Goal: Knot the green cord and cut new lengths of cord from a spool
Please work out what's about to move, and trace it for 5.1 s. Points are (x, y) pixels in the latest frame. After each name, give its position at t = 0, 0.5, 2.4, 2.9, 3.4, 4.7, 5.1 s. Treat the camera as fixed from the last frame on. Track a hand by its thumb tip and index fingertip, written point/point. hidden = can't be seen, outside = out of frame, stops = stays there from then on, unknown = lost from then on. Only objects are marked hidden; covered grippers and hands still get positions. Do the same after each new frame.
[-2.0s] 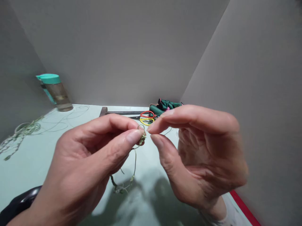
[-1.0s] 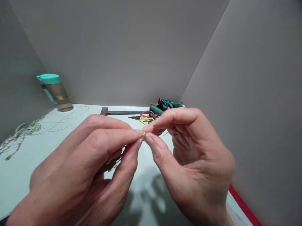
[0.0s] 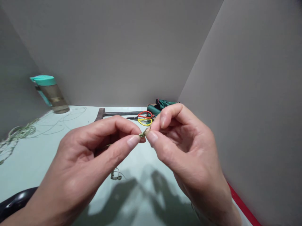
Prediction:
right hand: (146, 138)/(164, 133) (150, 137)/(160, 135) (155, 131)/(159, 125) (151, 139)/(155, 134) (158, 135)/(160, 134) (158, 134)/(166, 139) (161, 138)/(175, 149)

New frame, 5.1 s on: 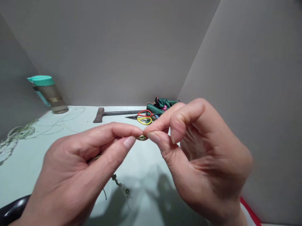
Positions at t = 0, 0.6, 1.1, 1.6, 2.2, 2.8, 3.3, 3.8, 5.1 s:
green braided cord with beads: (142, 137) (125, 157) (109, 176) (117, 173) (115, 158) (165, 116) (182, 122) hidden (126, 176)
right hand: (159, 138)/(172, 149) (162, 120)/(157, 116) (148, 125)/(137, 137) (131, 147)/(143, 157) (139, 143)/(158, 161) (238, 103)/(245, 124) (275, 106)/(295, 128) (115, 153)/(112, 160) (126, 202)/(135, 211)

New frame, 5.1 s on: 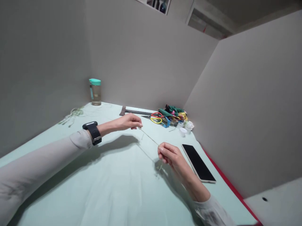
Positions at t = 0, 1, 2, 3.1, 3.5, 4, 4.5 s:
green braided cord with beads: (152, 139) (135, 151) (135, 150) (139, 149) (145, 146) (145, 150) (142, 149)
bunch of green braided cords: (72, 115) (72, 115) (84, 115) (126, 125) (136, 136) (134, 155) (130, 154)
left hand: (145, 126)/(141, 127) (104, 125)/(103, 123) (89, 118)/(86, 114) (127, 127)/(128, 125) (137, 135)/(133, 137) (146, 144)/(145, 158) (143, 141)/(142, 144)
right hand: (156, 145)/(159, 155) (143, 150)/(149, 161) (143, 152)/(147, 163) (145, 151)/(148, 161) (151, 146)/(153, 155) (149, 148)/(149, 156) (138, 176)/(138, 183)

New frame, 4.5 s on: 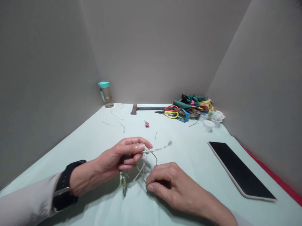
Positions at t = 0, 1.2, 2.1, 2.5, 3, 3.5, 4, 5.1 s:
green braided cord with beads: (153, 153) hidden (168, 202) stops
bunch of green braided cords: (126, 171) (80, 117) (137, 138) (133, 133) (129, 135) (156, 149) (164, 142) (182, 156)
green braided cord with beads: hidden hidden (158, 138) (163, 136) (191, 149) (162, 164) stops
left hand: (149, 146)/(150, 148) (86, 99)/(88, 104) (139, 138)/(138, 138) (134, 130)/(131, 136) (130, 132)/(126, 134) (153, 140)/(153, 143) (145, 127)/(143, 128) (178, 164)/(173, 160)
right hand: (150, 187)/(150, 196) (153, 165)/(151, 173) (172, 134)/(169, 144) (184, 127)/(183, 135) (192, 125)/(193, 133) (156, 152)/(154, 145) (163, 145)/(160, 154) (181, 134)/(183, 131)

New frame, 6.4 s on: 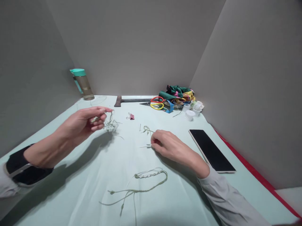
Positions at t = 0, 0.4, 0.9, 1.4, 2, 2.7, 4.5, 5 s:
bunch of green braided cords: (109, 123) (134, 132) (133, 125) (145, 139) (148, 132) (184, 112) hidden (143, 130)
green braided cord with beads: (149, 132) (152, 141) (152, 140) hidden hidden hidden hidden hidden
left hand: (107, 112)/(111, 110) (137, 131)/(136, 128) (139, 126)/(134, 132) (145, 130)/(140, 142) (151, 142)/(147, 147) (118, 113)/(116, 119) (100, 121)/(98, 119) (101, 126)/(99, 124)
right hand: (155, 144)/(157, 147) (151, 131)/(152, 130) (153, 129)/(154, 130) (147, 132)/(147, 129) (157, 123)/(156, 122) (201, 97)/(200, 101) unknown

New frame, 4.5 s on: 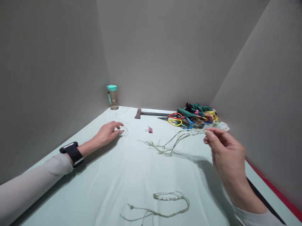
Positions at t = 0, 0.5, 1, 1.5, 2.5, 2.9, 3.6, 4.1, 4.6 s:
green braided cord with beads: (168, 215) (168, 215) (168, 215) (168, 215) (155, 196) hidden hidden hidden hidden
bunch of green braided cords: hidden (166, 146) (163, 156) (160, 154) (166, 165) (165, 163) (173, 157) (170, 143) (164, 143)
left hand: (125, 130)/(123, 128) (125, 134)/(123, 132) (160, 145)/(160, 138) (166, 145)/(161, 151) (173, 152)/(168, 162) (169, 152)/(163, 161) (177, 157)/(171, 167) (142, 148)/(137, 160) (132, 145)/(128, 153)

